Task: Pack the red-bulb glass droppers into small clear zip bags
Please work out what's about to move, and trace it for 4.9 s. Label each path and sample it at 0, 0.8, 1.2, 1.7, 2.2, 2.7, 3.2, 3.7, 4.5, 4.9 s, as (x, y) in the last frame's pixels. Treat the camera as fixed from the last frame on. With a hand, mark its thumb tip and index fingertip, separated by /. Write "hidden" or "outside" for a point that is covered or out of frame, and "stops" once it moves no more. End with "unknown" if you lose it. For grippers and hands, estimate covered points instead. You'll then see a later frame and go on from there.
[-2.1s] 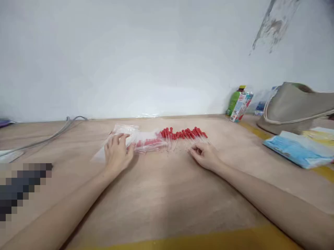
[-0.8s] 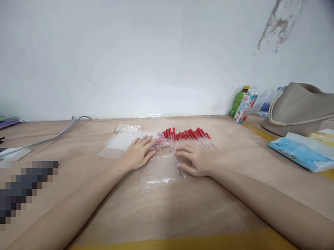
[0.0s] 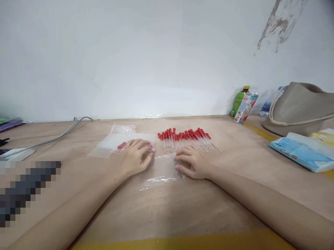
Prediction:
clear zip bag: (162, 172) (162, 172) (165, 171) (165, 171) (166, 171) (165, 169) (166, 171) (167, 171) stops
red-bulb glass dropper: (160, 141) (160, 137) (179, 155) (191, 153) (193, 155) (179, 160) (176, 167) (167, 171) stops
left hand: (151, 152)/(152, 150) (162, 136)/(157, 140) (175, 159)/(174, 159) (164, 173)/(168, 160) (165, 174)/(169, 162) (165, 173)/(170, 159) (162, 177)/(166, 164) (162, 181)/(168, 162) (162, 178)/(169, 166) (162, 178)/(169, 166)
right hand: (177, 169)/(174, 162) (178, 168)/(175, 161) (181, 156)/(178, 148) (197, 148)/(197, 144) (197, 149)/(197, 145) (184, 161)/(185, 156) (180, 167)/(183, 165) (178, 175)/(179, 169) (172, 137)/(174, 135) (172, 140)/(171, 136)

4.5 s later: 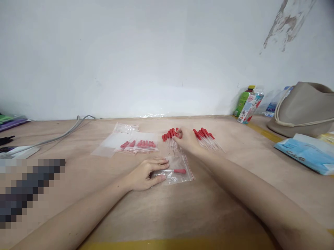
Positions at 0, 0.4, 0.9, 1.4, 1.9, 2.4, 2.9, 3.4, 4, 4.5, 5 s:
red-bulb glass dropper: (178, 138) (177, 137) (197, 146) (188, 157) (178, 164) (174, 169) stops
red-bulb glass dropper: hidden hidden hidden hidden hidden hidden hidden (184, 141) (195, 151) (187, 157) (172, 167)
left hand: (165, 178)/(172, 166) (165, 178)/(173, 166) (166, 178)/(172, 165) (165, 180)/(171, 159) (165, 180)/(170, 159) (165, 180)/(171, 159) (165, 181)/(173, 163) (165, 184)/(175, 168) (165, 183)/(175, 163) stops
right hand: (175, 137)/(177, 134) (174, 139)/(174, 135) (192, 145)/(199, 130) (194, 151)/(196, 150) (188, 163)/(185, 162) (186, 166)/(183, 170) (189, 147)/(190, 148) (180, 138)/(183, 127) (195, 148)/(200, 144) (194, 154)/(196, 152) (187, 166)/(181, 164)

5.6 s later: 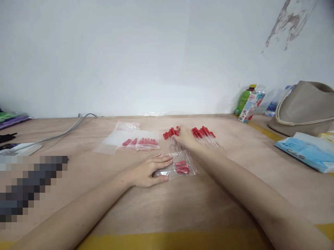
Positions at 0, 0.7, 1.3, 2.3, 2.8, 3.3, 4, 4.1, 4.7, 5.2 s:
red-bulb glass dropper: (178, 135) (188, 135) (199, 147) (176, 162) (173, 163) stops
red-bulb glass dropper: hidden hidden hidden hidden hidden (181, 137) (204, 142) (204, 144) (185, 153) (175, 159)
right hand: (175, 136)/(177, 132) (186, 134)/(188, 125) (198, 145)/(203, 140) (186, 161)/(188, 159) (188, 153)/(188, 155) (180, 138)/(180, 133) (204, 140)/(208, 129) (204, 142)/(209, 133) (192, 150)/(194, 147) (184, 155)/(185, 153)

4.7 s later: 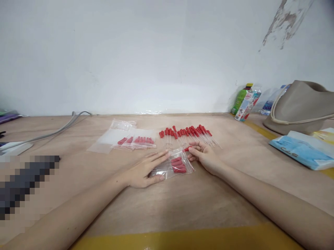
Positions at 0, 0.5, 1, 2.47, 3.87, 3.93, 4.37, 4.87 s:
clear zip bag: (171, 164) (170, 164) (171, 163) (144, 137) (150, 137) stops
clear zip bag: hidden hidden hidden (104, 142) (113, 130) (115, 129) (154, 144) (176, 171)
red-bulb glass dropper: (181, 152) (171, 158) (168, 158) hidden hidden hidden hidden hidden
red-bulb glass dropper: hidden hidden (162, 140) (162, 140) (163, 140) (161, 141) (174, 130) (198, 144)
left hand: (163, 179)/(171, 155) (163, 178)/(171, 154) (163, 178)/(171, 154) (150, 140)/(146, 129) (106, 133)/(107, 134) (107, 132)/(108, 131) (152, 151)/(158, 143) (169, 178)/(175, 159)
right hand: (188, 149)/(190, 146) (179, 154)/(181, 152) (180, 149)/(181, 150) (178, 156)/(181, 157) (162, 142)/(164, 144) (163, 142)/(164, 143) (179, 137)/(179, 139) (192, 146)/(198, 136)

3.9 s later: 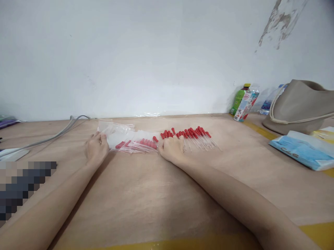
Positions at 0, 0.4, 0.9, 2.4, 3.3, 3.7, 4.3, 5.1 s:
clear zip bag: (114, 133) (152, 148) (175, 175) (171, 169) (171, 170) (169, 170) (168, 168) (172, 169)
red-bulb glass dropper: (160, 144) (173, 133) (197, 147) (185, 156) (175, 170) (169, 174) (169, 173) (174, 178)
left hand: (105, 135)/(106, 135) (150, 155)/(157, 146) (169, 182)/(174, 162) (166, 181)/(168, 159) (164, 181)/(167, 166) (164, 180)/(169, 167) (164, 179)/(166, 161) (163, 182)/(168, 166)
right hand: (162, 145)/(163, 146) (178, 140)/(178, 141) (191, 149)/(197, 138) (194, 147)/(194, 147) (184, 171)/(183, 171) (185, 168)/(183, 169) (180, 180)/(177, 169) (173, 139)/(175, 137)

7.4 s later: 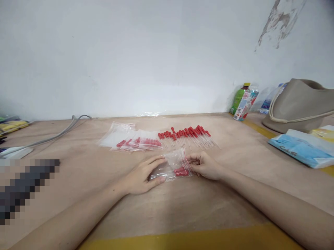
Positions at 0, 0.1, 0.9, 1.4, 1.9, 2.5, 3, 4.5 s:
red-bulb glass dropper: hidden hidden hidden (169, 140) (180, 143) (196, 147) (183, 157) (171, 167)
right hand: (184, 168)/(180, 164) (186, 171)/(180, 163) (187, 161)/(187, 162) (168, 139)/(169, 139) unknown

